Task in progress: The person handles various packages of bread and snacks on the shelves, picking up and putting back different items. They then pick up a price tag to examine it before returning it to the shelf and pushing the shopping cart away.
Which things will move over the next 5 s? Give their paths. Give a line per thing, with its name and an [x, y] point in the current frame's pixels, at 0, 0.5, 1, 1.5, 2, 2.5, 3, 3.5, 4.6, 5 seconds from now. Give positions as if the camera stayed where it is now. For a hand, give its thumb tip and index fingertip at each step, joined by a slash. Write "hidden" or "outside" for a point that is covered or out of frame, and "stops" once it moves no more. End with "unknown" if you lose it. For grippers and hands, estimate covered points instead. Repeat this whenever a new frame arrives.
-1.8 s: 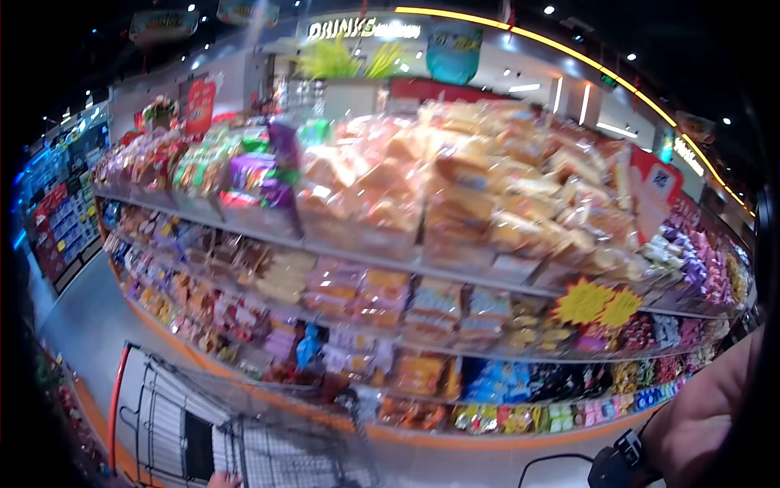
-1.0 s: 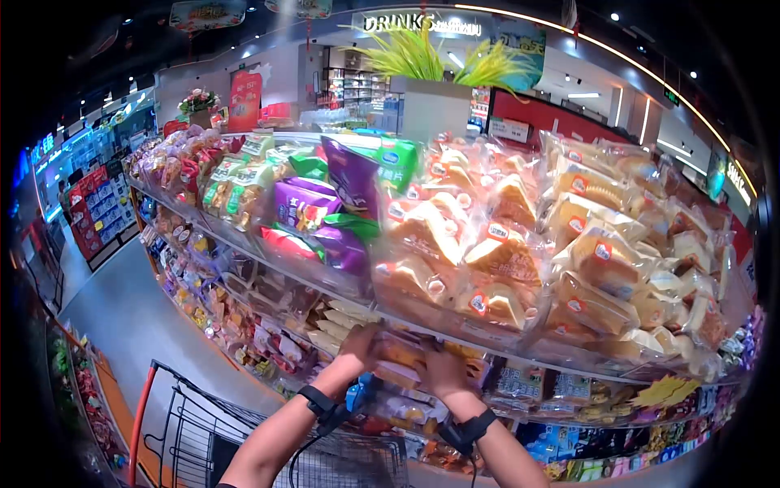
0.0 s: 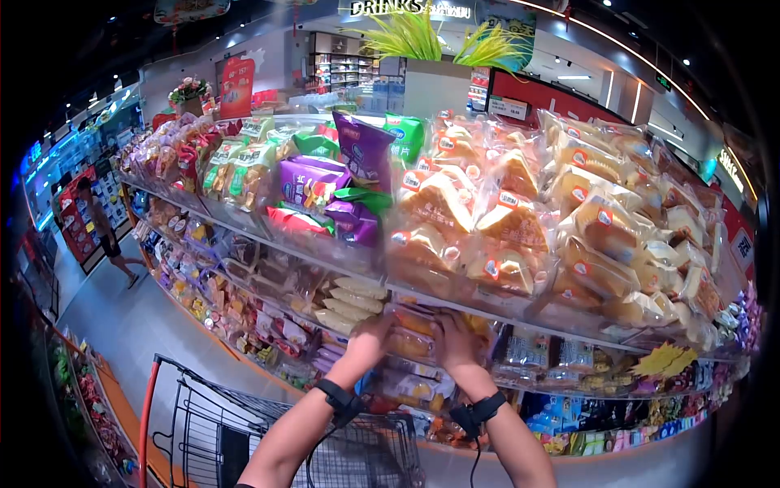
purple and orange bread package: [412, 339] [407, 340] [413, 337] [416, 332] [414, 313] [418, 318] [414, 312] stops
left hand: [395, 337]/[395, 324] [389, 334]/[390, 321] [396, 339]/[401, 325] [402, 322]/[413, 304] [397, 306]/[398, 297] [399, 320]/[409, 302] [398, 307]/[396, 289] [385, 340]/[381, 316] [384, 329]/[381, 323] [393, 338]/[394, 314]
right hand: [432, 330]/[437, 321] [427, 345]/[431, 335] [429, 345]/[434, 341] [428, 350]/[436, 345] [431, 342]/[439, 334] [425, 357]/[438, 341] [407, 350]/[439, 324] [414, 339]/[440, 327] [421, 324]/[439, 298] [422, 317]/[449, 293]

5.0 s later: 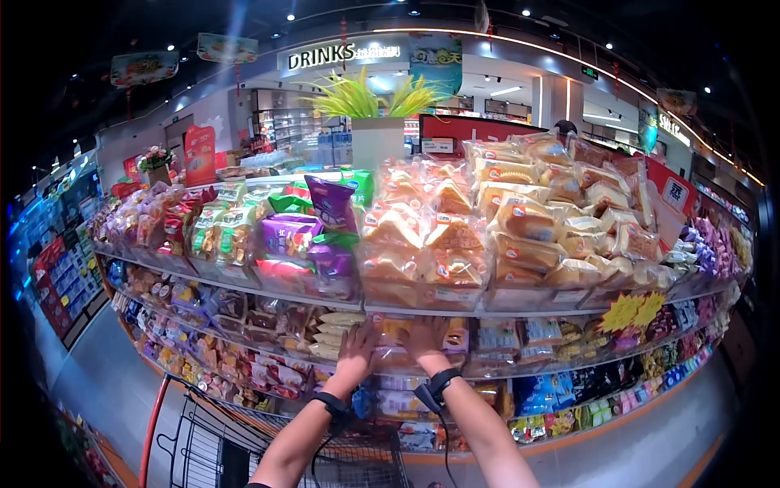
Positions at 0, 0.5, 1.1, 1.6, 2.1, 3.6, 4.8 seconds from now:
small white and green price tag: hidden hidden hidden hidden hidden [452, 365] [401, 438]
left hand: [380, 351]/[377, 331] [386, 354]/[384, 330] [371, 349]/[369, 341] [396, 369]/[400, 347] [410, 359]/[413, 350] [387, 324]/[387, 319] [390, 435]/[398, 435]
right hand: [400, 330]/[418, 306] [403, 342]/[407, 328] [415, 346]/[425, 339] [442, 367]/[448, 355] [452, 357]/[450, 349] [451, 379]/[447, 370] [412, 441]/[412, 430]

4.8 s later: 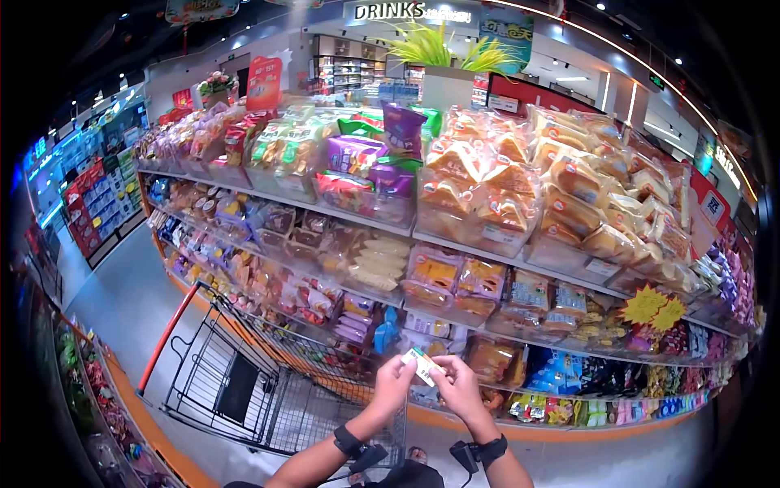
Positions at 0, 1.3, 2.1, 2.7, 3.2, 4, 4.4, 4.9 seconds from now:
clear-wrapped brown bread package: [474, 306] [474, 306] [474, 306] [474, 306] [474, 306] [474, 306] [474, 295] [473, 278]
small white and green price tag: [422, 366] [494, 331] [465, 320] [466, 319] [465, 318] hidden hidden hidden
left hand: [412, 361]/[418, 364] [446, 323]/[442, 318] [453, 326]/[452, 312] [454, 325]/[453, 307] [456, 325]/[454, 306] [433, 305]/[424, 294] [424, 298]/[405, 284] [426, 306]/[423, 289]
right hand: [432, 371]/[433, 361] [495, 328]/[497, 324] [484, 326]/[484, 325] [484, 326]/[480, 318] [483, 325]/[481, 319] [478, 333]/[477, 322] [445, 273]/[445, 258] [453, 272]/[453, 257]

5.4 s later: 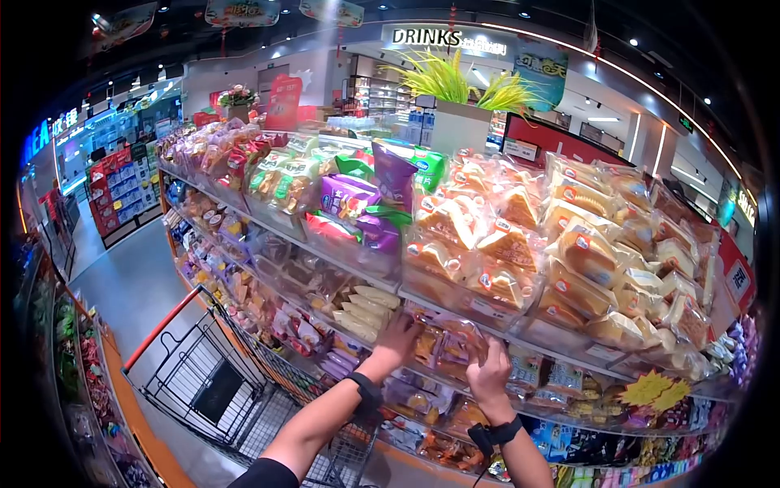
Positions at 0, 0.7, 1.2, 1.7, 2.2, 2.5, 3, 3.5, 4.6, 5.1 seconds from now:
clear-wrapped brown bread package: [461, 346] [440, 332] [422, 329] [415, 331] [414, 332] [419, 334] [422, 337] [421, 330] [409, 349] [409, 349]
left hand: [415, 341]/[420, 326] [426, 351]/[426, 329] [409, 357]/[410, 346] [395, 327]/[378, 312] [399, 321]/[400, 315] [398, 321]/[399, 316] [395, 317]/[394, 310] [396, 300]/[396, 293] [425, 358]/[434, 332] [438, 363]/[439, 350]
right hand: [472, 346]/[486, 334] [449, 341]/[457, 322] [434, 335]/[436, 313] [429, 332]/[429, 313] [422, 335]/[418, 314] [424, 336]/[428, 311] [438, 337]/[442, 318] [425, 353]/[436, 337] [448, 367]/[477, 348] [465, 382]/[476, 369]

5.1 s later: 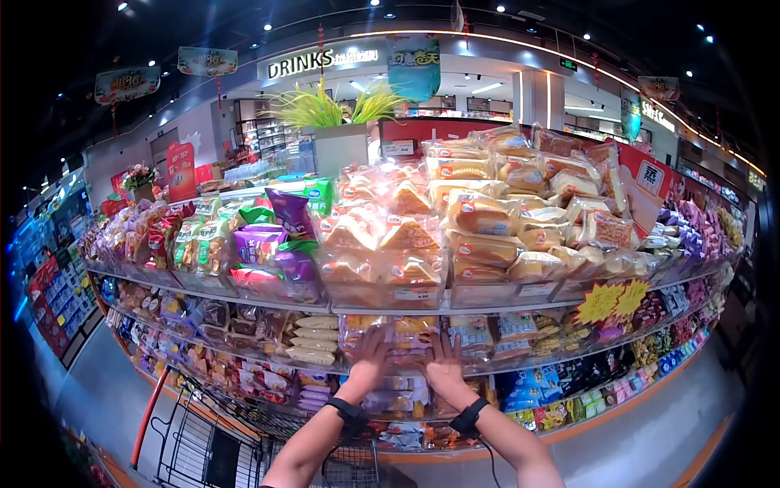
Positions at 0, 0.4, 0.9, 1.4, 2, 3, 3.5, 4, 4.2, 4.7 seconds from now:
wire shopping cart with red handle: [253, 445] [253, 445] [253, 445] [271, 466] [278, 471] [332, 479] [358, 480] [380, 477] [385, 484] [407, 486]
left hand: [393, 358]/[388, 346] [389, 353]/[383, 343] [433, 418]/[431, 408] [398, 467]/[375, 459] outside outside outside outside [532, 485]/outside outside
right hand: [425, 366]/[429, 351] [432, 368]/[435, 358] [483, 426]/[488, 421] [543, 450]/[549, 446] [548, 449]/[550, 449] [562, 460]/[565, 458] [564, 468]/[567, 464] [583, 451]/[585, 448] [592, 443]/[593, 439] [617, 417]/[618, 412]

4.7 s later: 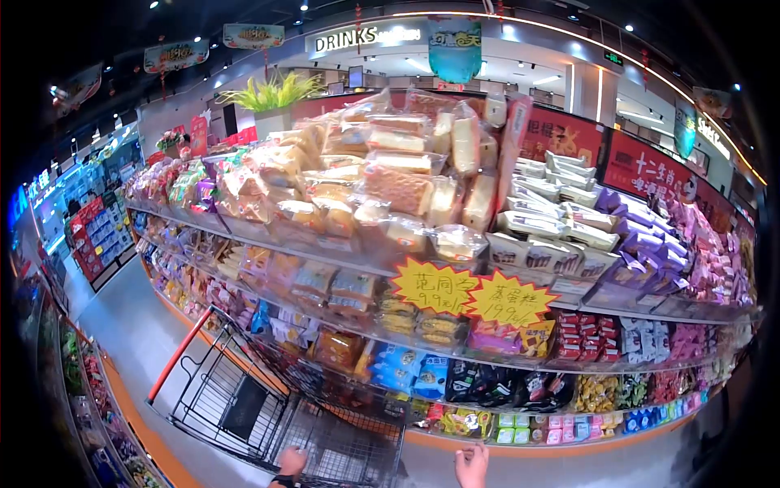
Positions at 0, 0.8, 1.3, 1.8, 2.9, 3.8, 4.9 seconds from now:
white price tag with green and orange edge: [335, 248] [335, 248] [335, 248] [335, 248] [335, 248] [327, 240] [275, 330]
left hand: [308, 454]/[302, 452] [288, 476]/[259, 461] [296, 476]/[274, 467] [296, 474]/[291, 474] [287, 408]/[290, 410] [281, 364]/[285, 357] [245, 315]/[254, 318]
right hand: [459, 452]/[468, 447] [400, 463]/[415, 446] [402, 471]/[408, 453] [400, 466]/[406, 465] [436, 283]/[442, 266] [333, 246]/[333, 245] [269, 338]/[280, 344]

